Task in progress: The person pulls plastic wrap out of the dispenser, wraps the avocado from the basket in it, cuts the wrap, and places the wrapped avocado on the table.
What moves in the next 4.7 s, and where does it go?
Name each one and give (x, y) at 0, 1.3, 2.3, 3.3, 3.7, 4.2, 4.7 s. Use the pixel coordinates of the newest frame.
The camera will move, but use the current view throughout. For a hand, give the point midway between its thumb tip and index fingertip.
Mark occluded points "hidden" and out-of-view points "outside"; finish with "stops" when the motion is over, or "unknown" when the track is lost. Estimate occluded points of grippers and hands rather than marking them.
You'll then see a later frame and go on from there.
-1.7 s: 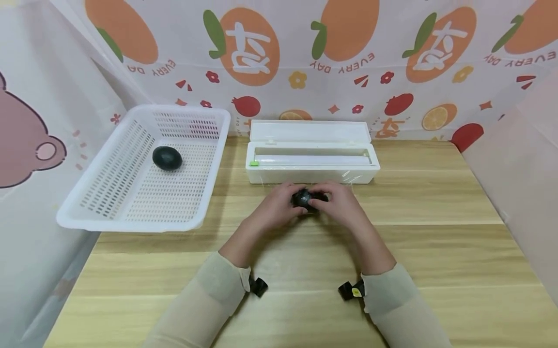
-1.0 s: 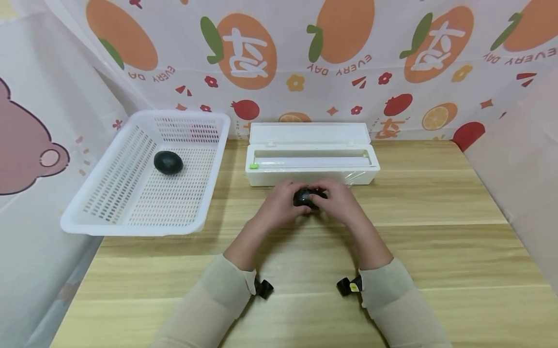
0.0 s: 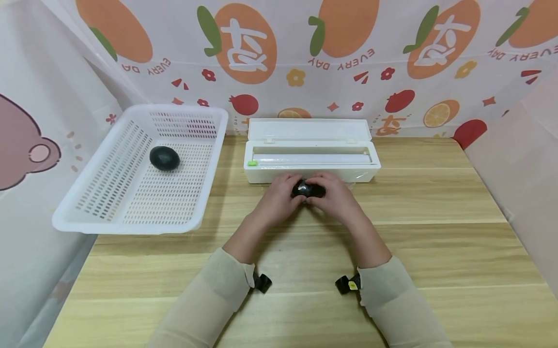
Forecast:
left hand: (289, 188) (289, 188) (274, 183) (283, 186) (282, 186) (254, 164) (245, 163)
right hand: (292, 191) (296, 189) (297, 188) (307, 181) (303, 184) stops

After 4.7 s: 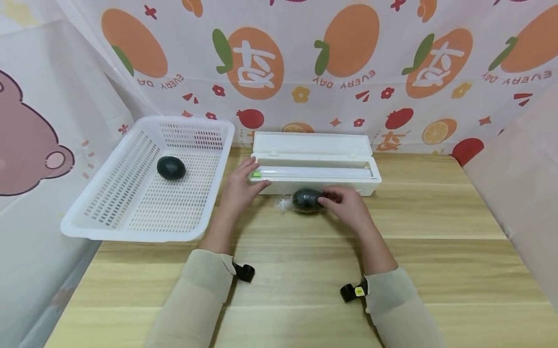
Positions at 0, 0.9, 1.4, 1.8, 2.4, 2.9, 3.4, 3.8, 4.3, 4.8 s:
dark green avocado: (308, 200) (293, 197) (264, 200) stops
clear plastic wrap sheet: (304, 201) (295, 198) (264, 203) stops
right hand: (306, 195) (304, 190) (248, 178) (235, 179) (238, 177) (242, 177) (246, 177) (246, 177) (247, 177) (265, 178)

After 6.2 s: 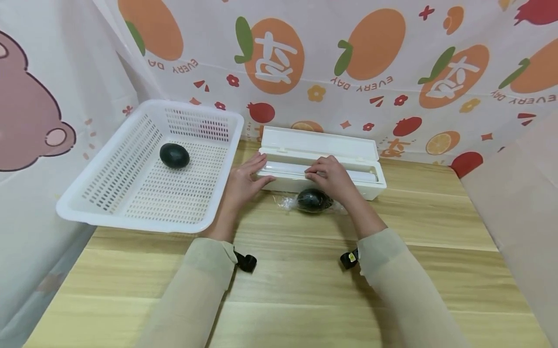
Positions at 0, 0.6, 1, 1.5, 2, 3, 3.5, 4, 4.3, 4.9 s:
right hand: (291, 175) (305, 177) (310, 177) (335, 179) (350, 180) (366, 179) (345, 187) (334, 193) (317, 196) (320, 205)

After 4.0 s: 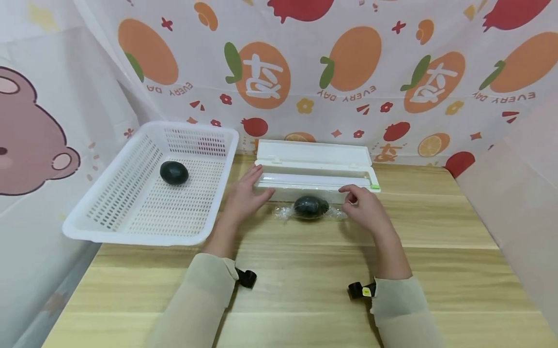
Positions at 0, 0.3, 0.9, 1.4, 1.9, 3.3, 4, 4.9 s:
left hand: (254, 179) (261, 181) (288, 195) (295, 210) (292, 210) (291, 209) (278, 206) (279, 206)
right hand: (327, 199) (311, 203) (314, 211) (311, 214) (302, 216) (299, 205) stops

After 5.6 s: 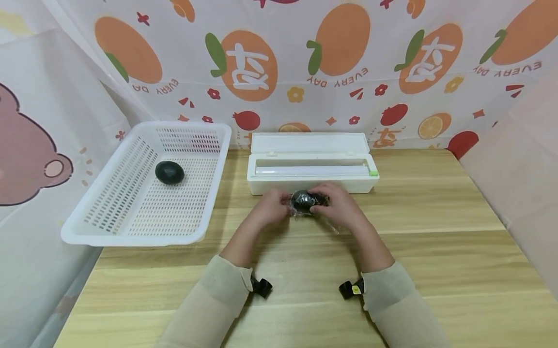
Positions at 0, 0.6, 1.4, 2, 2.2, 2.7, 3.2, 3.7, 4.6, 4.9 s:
left hand: (278, 208) (282, 209) (294, 210) (280, 204) (284, 208) (284, 207) (286, 199) (289, 197) (293, 196) (297, 204)
right hand: (295, 201) (292, 203) (289, 205) (292, 200) (289, 205) stops

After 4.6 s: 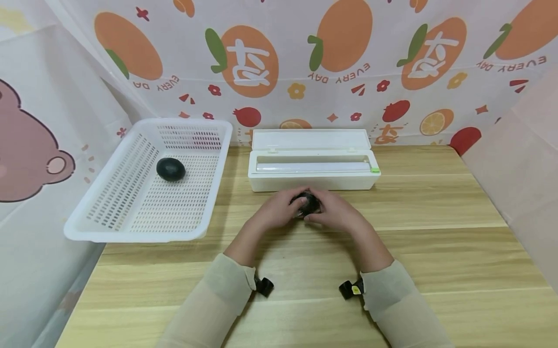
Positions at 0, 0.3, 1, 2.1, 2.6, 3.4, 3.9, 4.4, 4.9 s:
dark green avocado: (306, 203) (306, 204) (311, 188) (303, 182) (318, 197) (316, 200) (314, 202) (306, 197) (307, 201)
clear plastic wrap sheet: (305, 204) (305, 204) (311, 187) (306, 178) (322, 196) (318, 198) (315, 199) (304, 193) (304, 198)
left hand: (294, 193) (298, 201) (300, 187) (289, 169) (307, 185) (294, 178) (304, 181) (290, 182) (292, 189)
right hand: (288, 204) (291, 204) (303, 177) (304, 172) (313, 165) (288, 185) (305, 168) (291, 178) (287, 186)

